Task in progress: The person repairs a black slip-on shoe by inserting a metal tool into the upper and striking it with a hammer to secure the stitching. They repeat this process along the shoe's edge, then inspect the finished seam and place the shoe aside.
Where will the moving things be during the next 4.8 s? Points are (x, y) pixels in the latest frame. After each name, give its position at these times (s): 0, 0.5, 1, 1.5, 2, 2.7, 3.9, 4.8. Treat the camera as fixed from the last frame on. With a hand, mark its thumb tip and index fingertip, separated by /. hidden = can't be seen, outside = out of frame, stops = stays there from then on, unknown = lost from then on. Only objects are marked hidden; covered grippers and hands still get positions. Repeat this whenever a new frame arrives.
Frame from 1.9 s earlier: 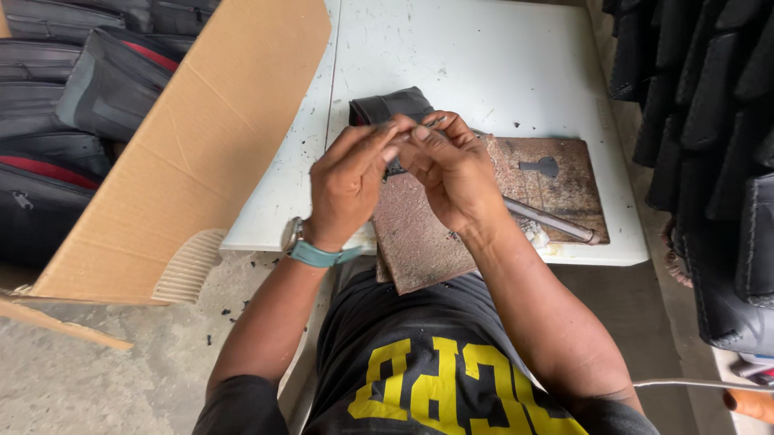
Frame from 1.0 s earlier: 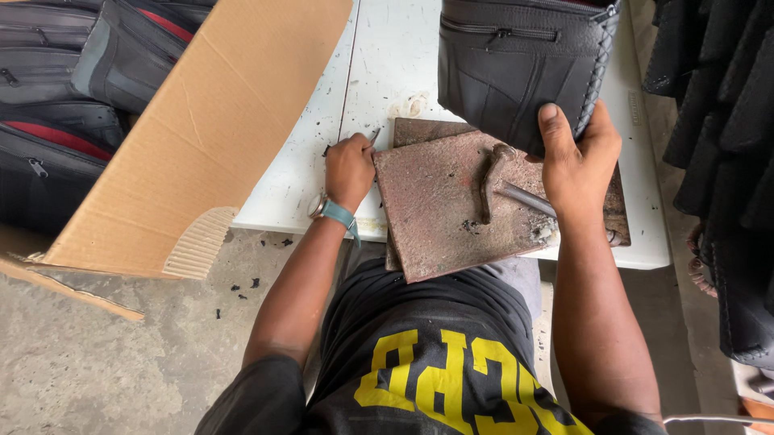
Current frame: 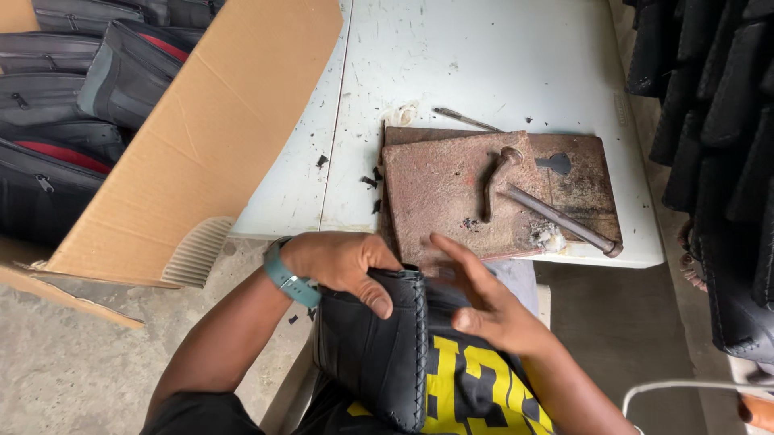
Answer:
black zippered pouch with red lining: (373, 344) (379, 304) (397, 278) (379, 284) (378, 277) (370, 240) (354, 266) (355, 267)
reddish-brown square slab: (460, 199) (460, 199) (470, 182) (456, 192) (442, 206) stops
left hand: (390, 320)/(411, 310) (393, 284)/(375, 268) (407, 262)/(402, 247) (386, 268)/(394, 251) (395, 260)/(400, 243) (408, 192)/(403, 189) (381, 139)/(380, 136) (378, 130)/(384, 119)
right hand: (460, 323)/(441, 245) (403, 300)/(425, 277) (443, 202)/(452, 182) (410, 218)/(411, 183) (405, 265)/(425, 258) (388, 242)/(418, 180) (396, 260)/(410, 256) (399, 263)/(414, 258)

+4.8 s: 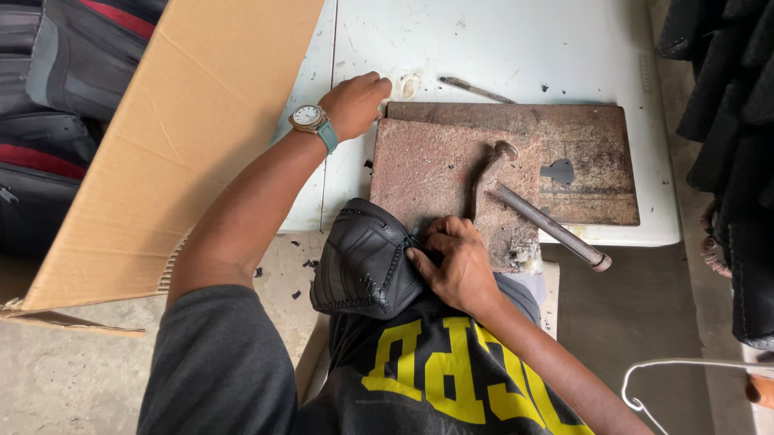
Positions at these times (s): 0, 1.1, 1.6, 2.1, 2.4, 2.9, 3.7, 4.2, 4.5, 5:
black zippered pouch with red lining: (366, 263) (365, 262) (367, 262) (367, 263) (368, 267) (379, 276) (375, 274) (379, 280) stops
thin metal punch: hidden hidden (375, 136) (333, 125) (374, 175) (393, 196) (382, 204) (388, 209) (389, 210) (401, 221)
left hand: (382, 107)/(389, 94) (371, 106)/(387, 99) (365, 129)/(376, 128) (320, 138)/(325, 130) (372, 188)/(374, 178) (404, 204)/(394, 198) (397, 211)/(381, 209) (407, 226)/(393, 220) (406, 231)/(396, 223) (411, 244)/(400, 236)
right hand: (412, 256)/(427, 250) (413, 255)/(425, 247) (414, 253)/(428, 245) (416, 256)/(428, 251) (417, 253)/(431, 251) (415, 267)/(445, 232) (397, 317)/(398, 277) (395, 318)/(401, 274) (396, 319)/(399, 276) (410, 328)/(407, 277)

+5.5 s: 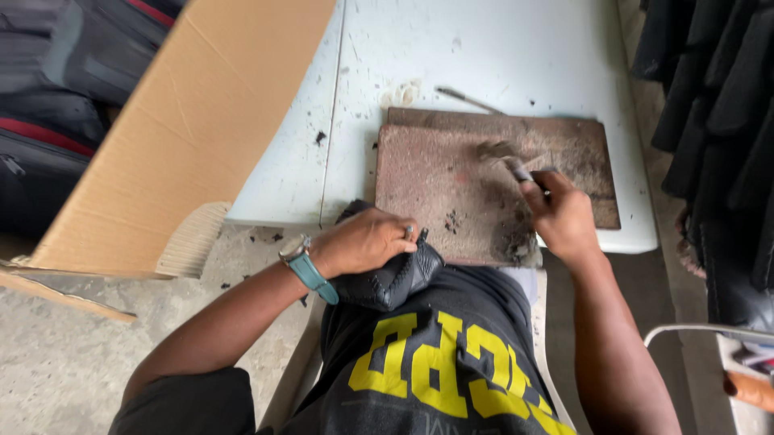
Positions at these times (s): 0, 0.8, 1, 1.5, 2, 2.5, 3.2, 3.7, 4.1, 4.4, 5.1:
black zippered pouch with red lining: (389, 272) (380, 267) (378, 267) (368, 271) (363, 271) (373, 272) (379, 268) (377, 268) (379, 273) stops
metal hammer: (518, 169) (533, 190) (520, 204) (545, 192) (545, 192) (545, 192) (598, 145) (634, 178) (526, 169) (524, 189) (541, 193)
thin metal punch: (409, 232) (386, 214) (386, 212) (378, 196) (373, 212) (381, 225) (393, 226) (392, 225) (377, 228) (370, 221) (360, 211)
left hand: (417, 250)/(406, 242) (398, 228)/(393, 223) (395, 229)/(391, 222) (392, 208)/(378, 207) (388, 229)/(379, 228) (393, 239)/(387, 231) (397, 242)/(390, 234) (395, 241)/(388, 236) (390, 244)/(392, 238) (382, 235)/(382, 229) (382, 224)/(369, 229)
right hand: (520, 184)/(529, 179) (533, 201)/(529, 171) (502, 218)/(503, 196) (413, 293)/(388, 256) (411, 288)/(387, 258) (444, 269)/(433, 250) (540, 170)/(554, 163) (533, 183)/(540, 154) (542, 183)/(530, 156) (537, 204)/(535, 170) (421, 302)/(404, 265)

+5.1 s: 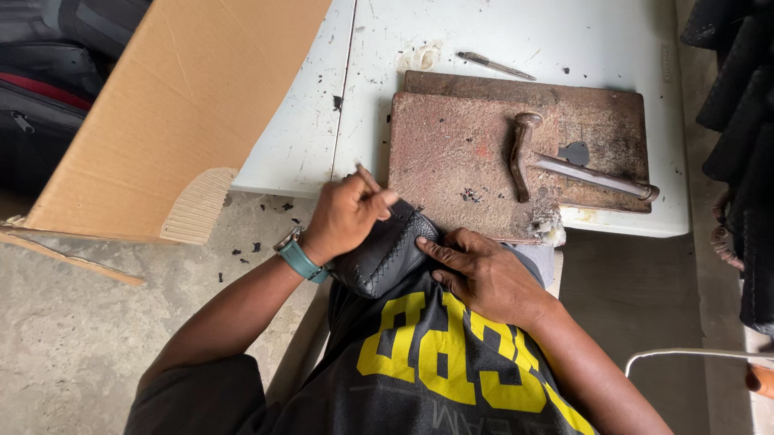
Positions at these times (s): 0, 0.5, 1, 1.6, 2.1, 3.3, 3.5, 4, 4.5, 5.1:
thin metal punch: (373, 184) (391, 184) (408, 178) (395, 177) (410, 158) (401, 178) (400, 174) (407, 174) (409, 173) (409, 185)
left hand: (396, 198)/(382, 203) (407, 204)/(402, 208) (414, 206)/(401, 202) (406, 195)/(406, 199) (417, 174)/(410, 182) (411, 195)/(407, 195) (409, 195)/(403, 191) (410, 192)/(399, 189) (410, 191)/(401, 187) (408, 203)/(404, 197)
right hand: (433, 281)/(417, 242) (442, 250)/(444, 215) (429, 217)/(435, 215) (442, 230)/(448, 205) (419, 224)/(430, 216) (426, 219)/(442, 189) (426, 220)/(442, 187) (425, 221)/(442, 184) (425, 220)/(442, 183) (548, 167)/(570, 152)

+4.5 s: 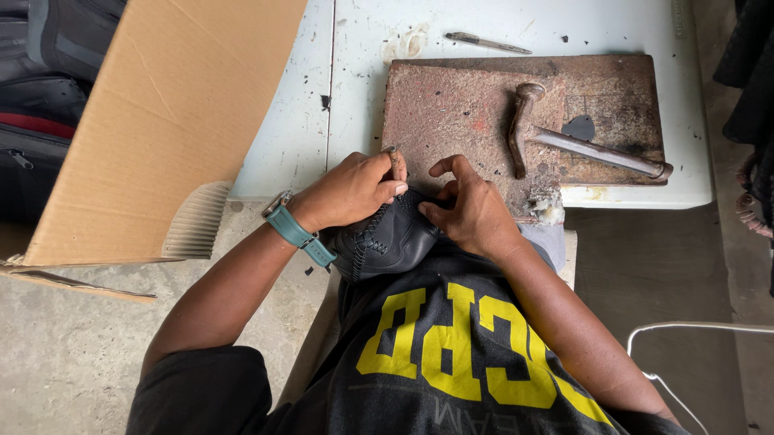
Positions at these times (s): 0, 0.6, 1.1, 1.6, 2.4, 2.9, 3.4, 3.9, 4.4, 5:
black zippered pouch with red lining: (382, 240) (388, 236) (387, 233) (388, 237) (375, 229) (372, 231) (371, 232) (340, 274) (419, 204) (405, 236)
metal hammer: (576, 145) (561, 143) (664, 33) (564, 107) (604, 151) stops
thin metal punch: (395, 167) (400, 175) (408, 178) (406, 185) (374, 85) (346, 26) (332, 24) (333, 35) stops
left hand: (405, 184)/(396, 180) (405, 196)/(400, 190) (410, 197)/(402, 191) (411, 204)/(404, 196) (391, 88)/(383, 100) (360, 31)/(341, 41) (352, 31)/(325, 38) (368, 246)/(353, 231) (308, 214)/(320, 193) (395, 221)/(410, 202)
right hand: (424, 211)/(440, 171) (550, 144)/(572, 125) (618, 125)/(664, 115) (576, 144)/(595, 113) (413, 222)/(403, 184) (416, 223)/(410, 185) (414, 225)/(410, 186) (391, 237)/(397, 214) (522, 186)/(469, 102) (427, 250)/(449, 151)

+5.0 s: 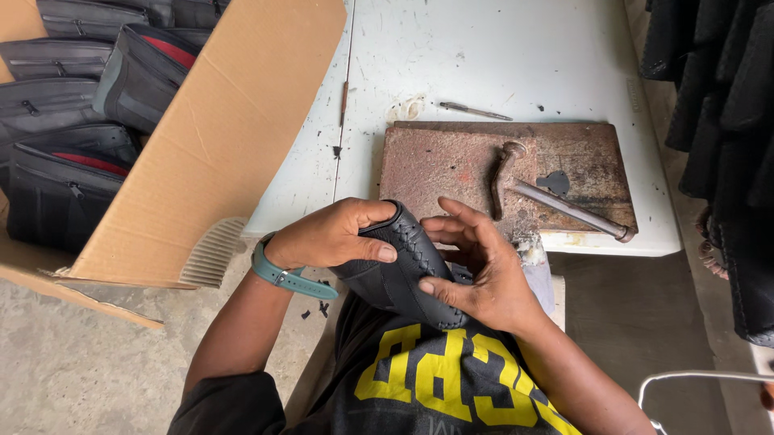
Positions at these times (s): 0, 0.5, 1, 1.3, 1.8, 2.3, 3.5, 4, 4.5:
black zippered pouch with red lining: (402, 272) (437, 230) (468, 207) (463, 198) (486, 208) outside hidden hidden hidden
left hand: (393, 257)/(407, 242) (398, 238)/(394, 230) (441, 174)/(469, 154) (453, 168)/(460, 167) (431, 221)/(455, 202) outside unknown
right hand: (421, 285)/(441, 199) (488, 206)/(483, 161) (516, 187)/(518, 150) (498, 232)/(545, 154) (527, 199)/(523, 154) (521, 195)/(599, 90) outside unknown

